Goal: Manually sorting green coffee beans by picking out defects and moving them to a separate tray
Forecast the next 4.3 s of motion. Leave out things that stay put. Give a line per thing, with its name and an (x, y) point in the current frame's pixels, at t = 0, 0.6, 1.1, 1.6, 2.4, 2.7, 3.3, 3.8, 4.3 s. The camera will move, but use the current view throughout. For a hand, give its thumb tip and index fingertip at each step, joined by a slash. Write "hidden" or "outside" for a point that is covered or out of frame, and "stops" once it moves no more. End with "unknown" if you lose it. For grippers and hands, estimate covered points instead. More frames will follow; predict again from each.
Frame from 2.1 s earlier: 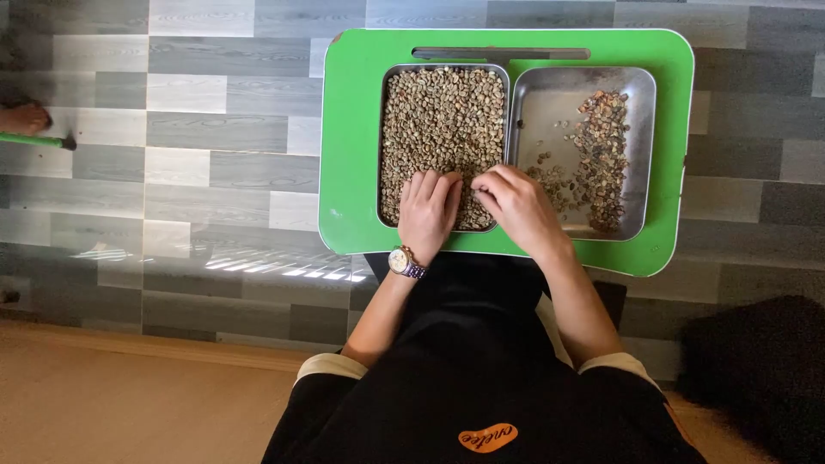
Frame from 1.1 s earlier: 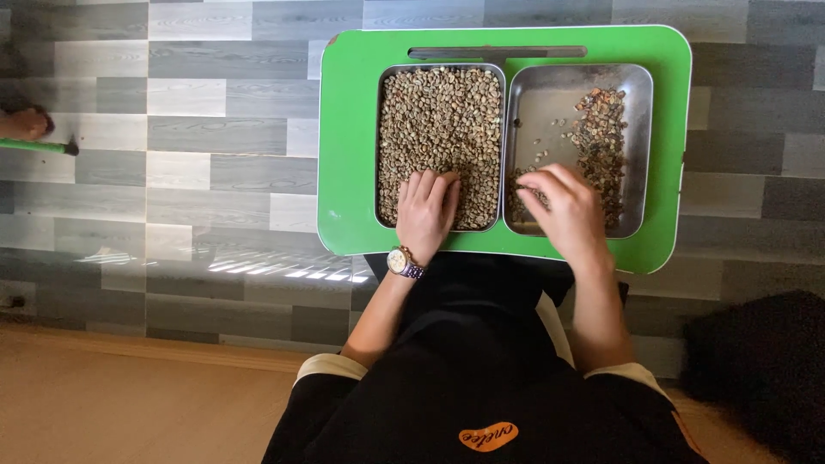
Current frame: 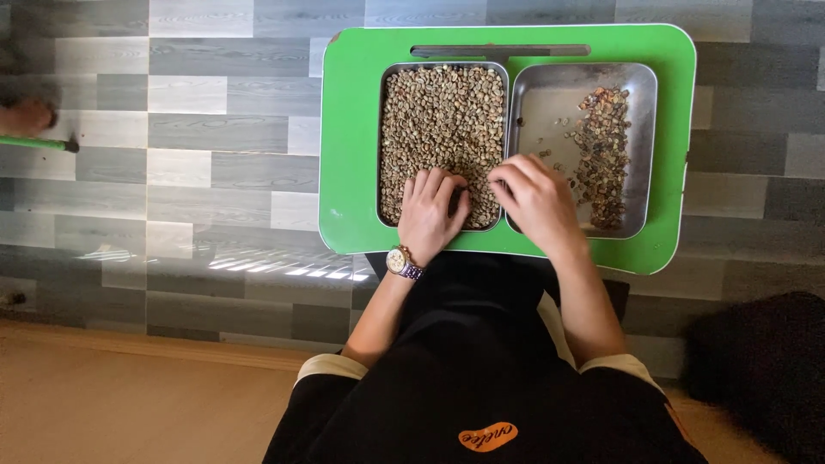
left hand: (465, 191)/(463, 185) (455, 186)/(457, 177) (458, 186)/(457, 183) (465, 188)/(464, 185) (462, 185)/(456, 179) (465, 187)/(461, 180) (466, 187)/(464, 181) (471, 191)/(463, 187) (474, 208)/(467, 205)
right hand: (497, 179)/(495, 177) (540, 193)/(541, 189) (519, 197)/(521, 192) (468, 190)/(468, 188) (528, 185)/(528, 184) (525, 190)/(529, 186) (497, 196)/(499, 192) (500, 196)/(498, 196) (474, 207)/(470, 206)

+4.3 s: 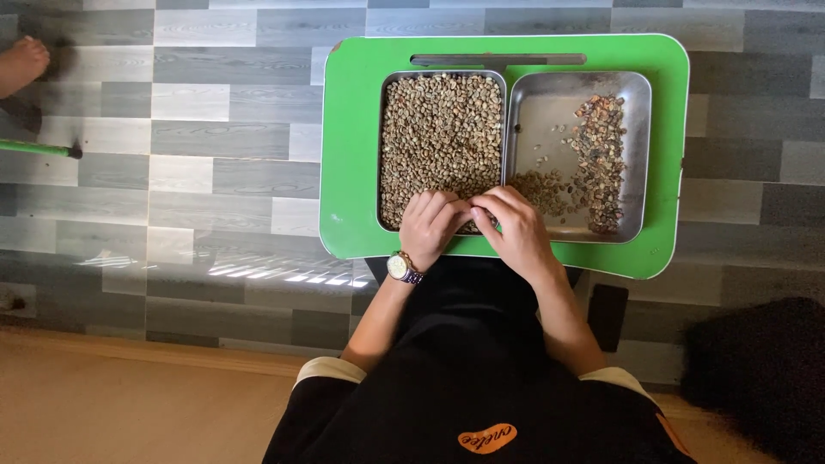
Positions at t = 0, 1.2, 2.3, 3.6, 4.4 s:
left hand: (474, 209)/(467, 206) (462, 210)/(455, 206) (496, 226)/(493, 223) (418, 199)/(411, 183) (446, 188)/(451, 177)
right hand: (474, 208)/(471, 207) (537, 215)/(534, 214) (505, 224)/(501, 227) (538, 213)/(543, 213) (531, 213)/(535, 213)

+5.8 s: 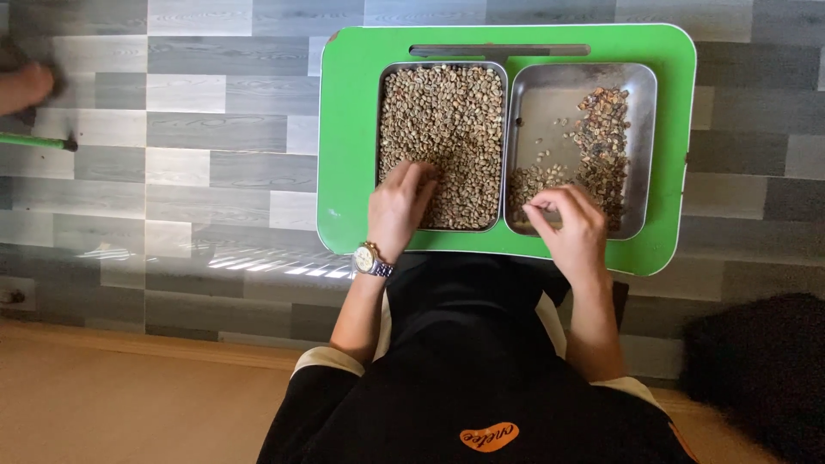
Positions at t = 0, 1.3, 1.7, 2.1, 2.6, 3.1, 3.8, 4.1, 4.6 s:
left hand: (433, 184)/(431, 171) (499, 219)/(495, 214) (503, 223)/(500, 216) (506, 223)/(506, 220) (509, 225)/(507, 222) (498, 217)/(505, 196) (498, 228)/(511, 195) (494, 225)/(503, 195) (430, 160)/(427, 145)
right hand: (532, 202)/(535, 203) (503, 211)/(510, 205) (508, 212)/(510, 211) (510, 213)/(511, 210) (510, 218)/(511, 216) (523, 210)/(529, 210) (500, 218)/(499, 218) (505, 217)/(508, 217) (540, 204)/(548, 208)

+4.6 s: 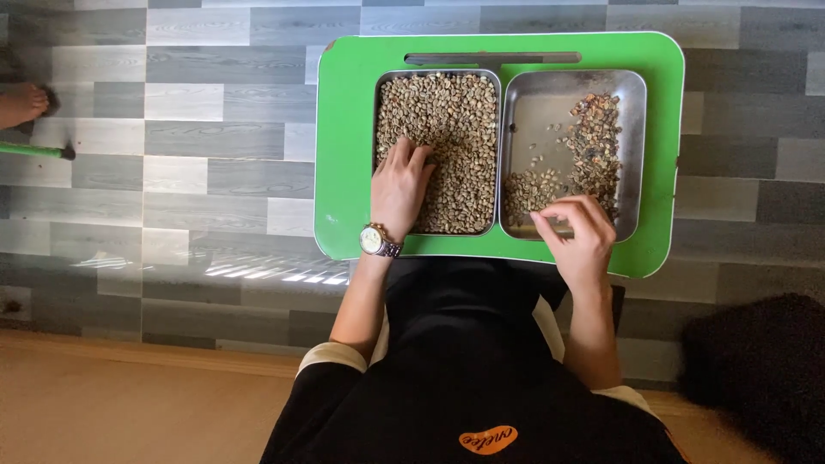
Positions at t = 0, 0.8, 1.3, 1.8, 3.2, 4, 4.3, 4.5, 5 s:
left hand: (430, 167)/(427, 153) (500, 221)/(495, 219) (456, 180)/(457, 175) (450, 176)/(446, 166) (503, 227)/(495, 222) (437, 173)/(439, 167) (442, 173)/(439, 170) (471, 194)/(469, 193) (505, 226)/(498, 223)
right hand: (538, 210)/(546, 214) (507, 218)/(503, 215) (522, 211)/(522, 212) (534, 207)/(537, 209) (506, 219)/(507, 219) (534, 208)/(535, 207) (531, 209)/(533, 208) (520, 211)/(525, 208) (510, 220)/(510, 220)

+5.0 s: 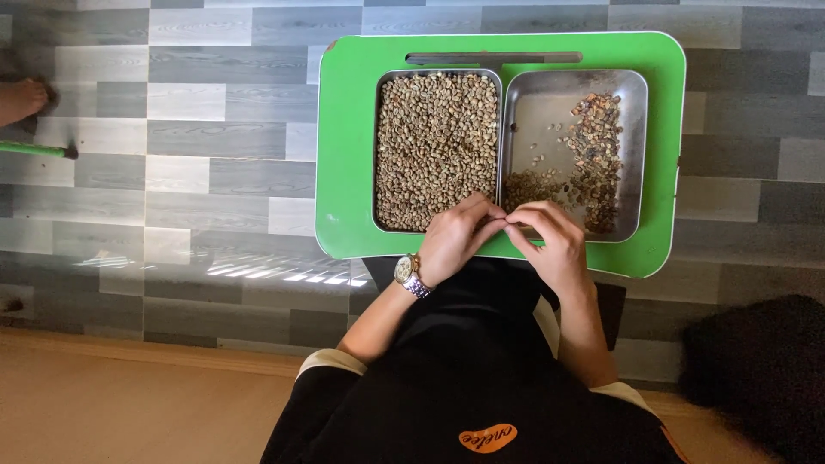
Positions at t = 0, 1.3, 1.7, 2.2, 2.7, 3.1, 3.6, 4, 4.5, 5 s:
left hand: (504, 225)/(497, 222) (438, 214)/(427, 193) (444, 203)/(433, 193) (444, 201)/(438, 193) (446, 197)/(439, 192) (446, 198)/(443, 193) (449, 196)/(444, 194) (487, 227)/(481, 222) (491, 236)/(485, 228) (489, 238)/(483, 234)
right hand: (509, 220)/(509, 219) (534, 209)/(539, 211) (529, 210)/(536, 212) (525, 211)/(533, 212) (525, 210)/(532, 211) (523, 211)/(531, 213) (523, 212)/(529, 213) (494, 222)/(494, 219) (496, 226)/(494, 229) (502, 225)/(503, 226)

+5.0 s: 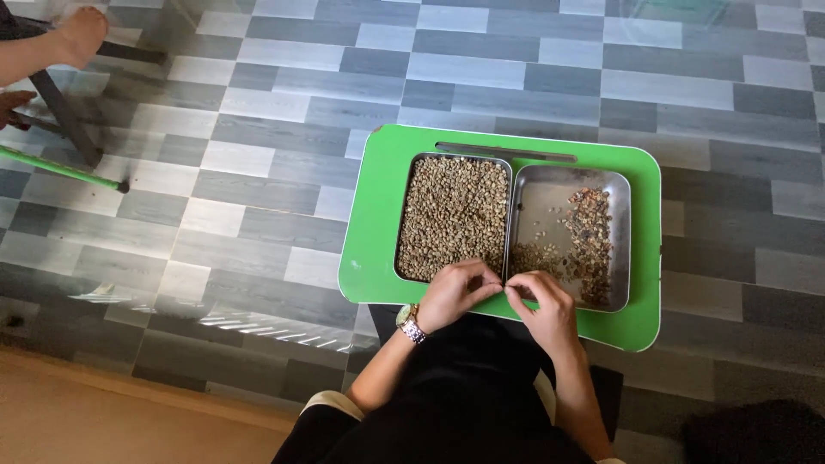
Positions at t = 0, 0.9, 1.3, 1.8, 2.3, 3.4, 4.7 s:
left hand: (499, 291)/(494, 287) (487, 282)/(487, 282) (491, 282)/(493, 285) (465, 267)/(457, 254) (465, 263)/(460, 258) (480, 268)/(476, 265) (486, 277)/(487, 275)
right hand: (509, 284)/(510, 284) (492, 284)/(491, 282) (498, 280)/(499, 280) (533, 269)/(536, 268) (530, 271)/(534, 271) (500, 275)/(505, 269) (512, 274)/(515, 274)

